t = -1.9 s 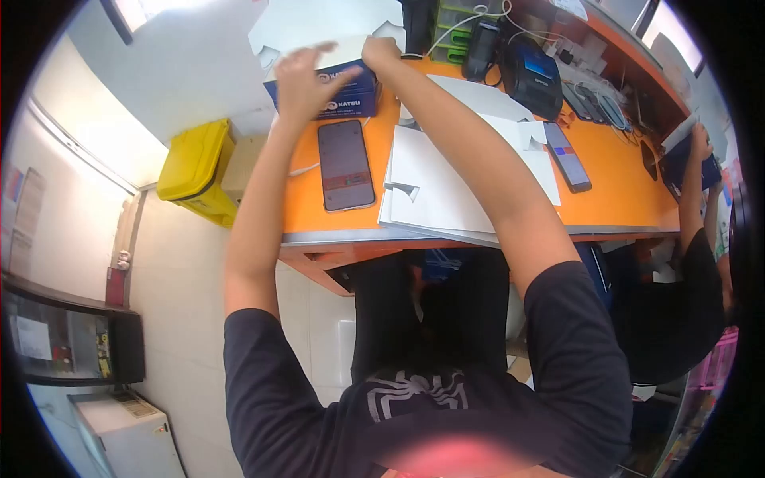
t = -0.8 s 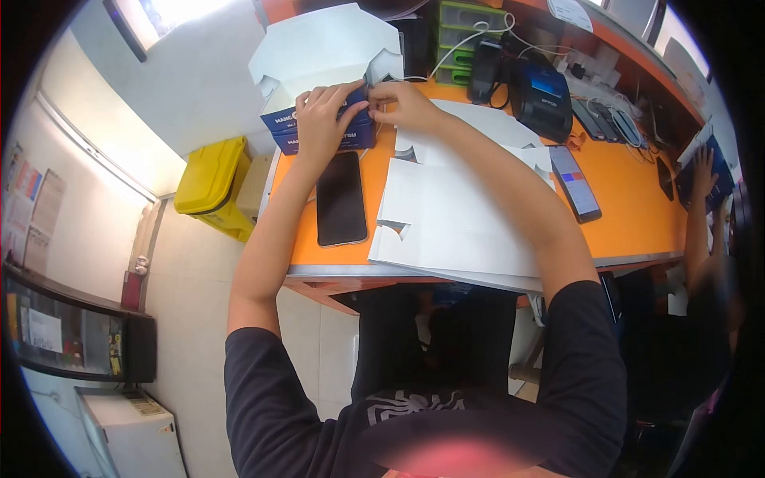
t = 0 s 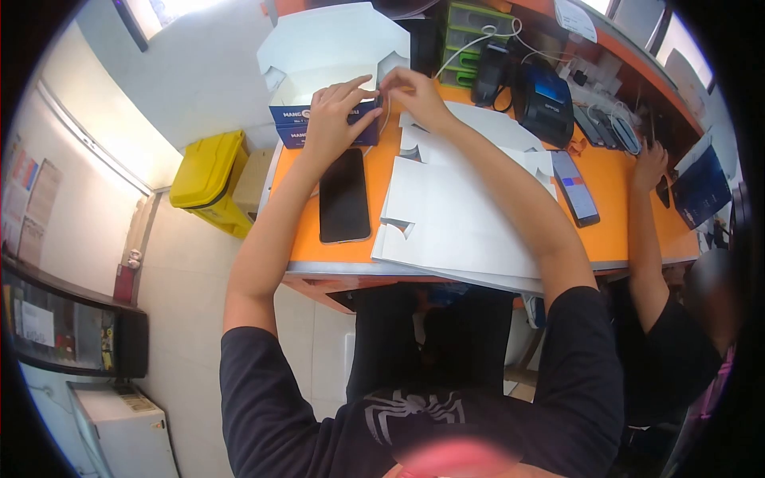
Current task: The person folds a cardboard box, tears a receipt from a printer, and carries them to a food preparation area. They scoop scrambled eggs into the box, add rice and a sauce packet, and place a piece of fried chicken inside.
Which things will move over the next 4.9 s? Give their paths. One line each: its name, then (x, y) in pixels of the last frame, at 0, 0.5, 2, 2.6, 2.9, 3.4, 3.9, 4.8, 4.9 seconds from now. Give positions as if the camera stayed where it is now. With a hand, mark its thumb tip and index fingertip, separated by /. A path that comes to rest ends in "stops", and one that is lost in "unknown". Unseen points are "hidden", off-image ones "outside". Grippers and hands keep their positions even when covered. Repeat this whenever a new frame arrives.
assembled blue and white cardboard box: (327, 84) (330, 85) (330, 104) (335, 102) (346, 88) stops
foldable blue and white cardboard box: (461, 194) (461, 194) (461, 194) (461, 194) (474, 197) (489, 196) (305, 101) (146, 99) (123, 91)
left hand: (378, 110)/(373, 93) (281, 92)/(281, 89) (290, 113)/(281, 102) (301, 89)/(282, 97) (423, 203)/(388, 200) (442, 193)/(431, 147) (419, 353)/(398, 163) (58, 275)/(51, 199) unknown
right hand: (384, 95)/(386, 93) (361, 82)/(368, 82) (368, 92)/(374, 88) (558, 184)/(560, 175) (547, 231)/(569, 214) (568, 226)/(575, 202) (556, 307)/(554, 313) (270, 403)/outside unknown

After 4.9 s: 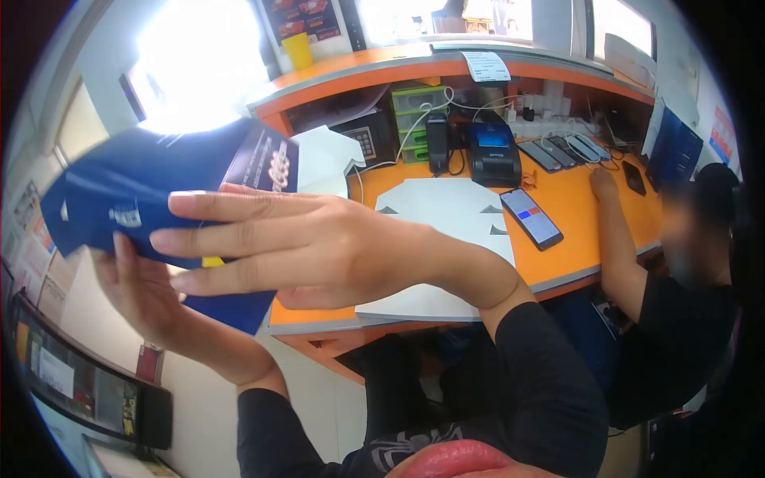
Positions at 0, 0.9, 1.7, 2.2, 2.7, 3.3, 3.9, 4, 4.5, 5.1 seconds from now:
foldable blue and white cardboard box: (179, 197) (202, 156) (245, 126) (231, 128) (258, 102) (371, 151) (384, 137) (383, 136) (378, 139) (329, 119)
left hand: (114, 242)/(107, 208) (183, 181)/(164, 175) (241, 131)/(235, 112) (191, 152)/(207, 117) (277, 121)/(265, 100) (341, 174)/(344, 148) (352, 144)/(356, 120) (350, 145)/(353, 117) (350, 142)/(329, 94) (312, 126)/(271, 85)
right hand: (253, 289)/(190, 288) (275, 181)/(259, 161) (312, 145)/(283, 128) (294, 156)/(276, 141) (300, 130)/(299, 104) (365, 78)/(367, 54) (355, 92)/(366, 73) (349, 96)/(360, 76) (356, 101)/(360, 91) (329, 83)/(350, 32)

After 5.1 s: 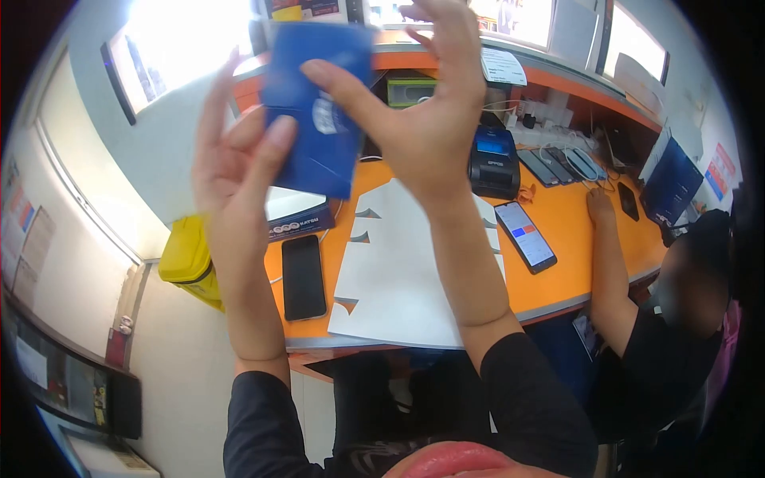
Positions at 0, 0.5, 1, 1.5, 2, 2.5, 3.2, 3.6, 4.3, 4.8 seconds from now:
foldable blue and white cardboard box: (313, 108) (238, 95) (241, 92) (252, 95) (260, 92) (312, 40) (237, 101) (287, 96) (228, 114) (194, 86)
left hand: (287, 125)/(235, 60) (202, 130)/(211, 89) (209, 114)/(226, 90) (212, 115)/(233, 95) (221, 113)/(245, 103) (177, 112)/(148, 126) (120, 155)/(133, 122) (258, 217)/(156, 150) (188, 127)/(189, 97) (145, 174)/(114, 148)
right hand: (319, 61)/outside (264, 153)/(288, 49) (264, 151)/(275, 46) (258, 141)/(287, 44) (264, 140)/(294, 45) (412, 38)/(425, 34) (276, 89)/(259, 85) (364, 45)/(347, 32) (273, 90)/(264, 64) (277, 94)/(250, 118)

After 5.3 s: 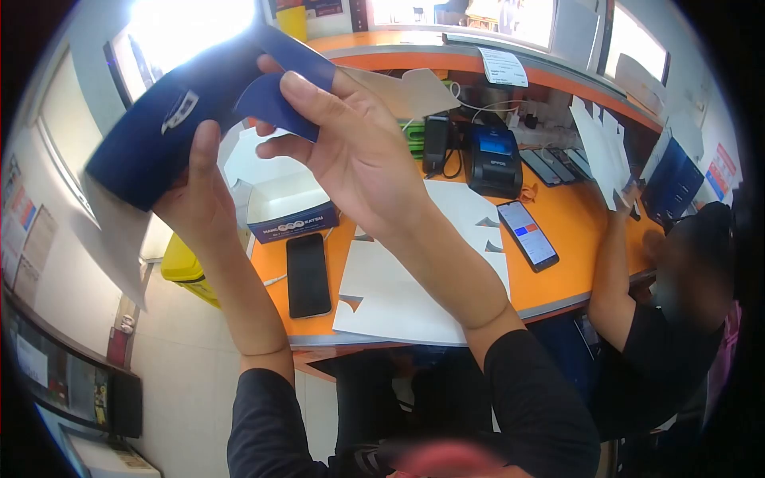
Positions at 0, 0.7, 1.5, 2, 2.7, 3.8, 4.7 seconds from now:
foldable blue and white cardboard box: (203, 110) (218, 106) (247, 93) (274, 109) (234, 104) (371, 246) (231, 60)
left hand: (182, 132)/(157, 117) (212, 119)/(181, 110) (252, 116)/(248, 95) (277, 137)/(267, 103) (248, 116)/(235, 113) (385, 298)/(389, 290) (182, 107)/(188, 80)
right hand: (308, 73)/(267, 65) (289, 94)/(295, 91) (306, 79)/(310, 81) (332, 86)/(329, 78) (273, 110)/(289, 152) (424, 306)/(408, 251) (276, 137)/(290, 118)

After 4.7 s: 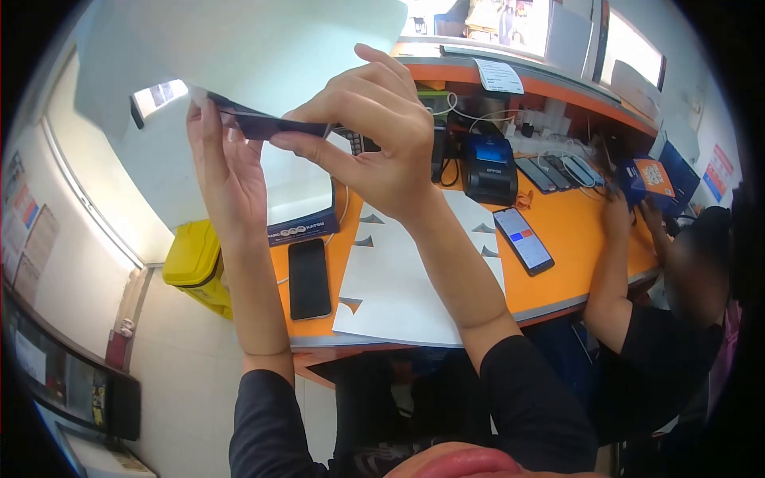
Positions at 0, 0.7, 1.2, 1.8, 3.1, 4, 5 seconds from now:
foldable blue and white cardboard box: (245, 72) (250, 81) (253, 81) (259, 84) (262, 83) (262, 89) (301, 107)
left hand: (198, 112)/(202, 87) (230, 107)/(212, 93) (247, 106)/(223, 93) (263, 105)/(231, 83) (253, 111)/(232, 85) (267, 104)/(232, 89) (204, 105)/(233, 92)
right hand: (285, 142)/(299, 125) (290, 137)/(299, 124) (307, 110)/(326, 105) (305, 112)/(319, 109) (293, 121)/(304, 114) (283, 130)/(297, 83) (384, 57)/(381, 49)

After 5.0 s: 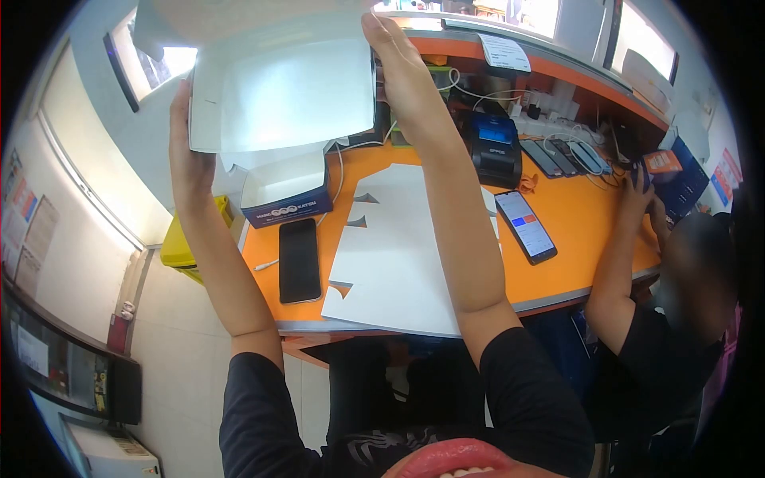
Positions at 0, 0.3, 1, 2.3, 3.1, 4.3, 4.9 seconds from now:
foldable blue and white cardboard box: (281, 81) (281, 78) (263, 95) (265, 151) (273, 144) (271, 159) (278, 158)
left hand: (179, 86)/(212, 71) (163, 138)/(186, 87) (200, 150)/(213, 137) (220, 175)/(242, 166) (228, 174)/(245, 165) (252, 184)/(238, 167) (260, 189)/(246, 168)
right hand: (370, 24)/(371, 17) (374, 22)/(351, 39) (310, 106)/(335, 50) (288, 149)/(304, 118) (309, 121)/(309, 122) (299, 141)/(306, 143) (315, 138)/(319, 136)

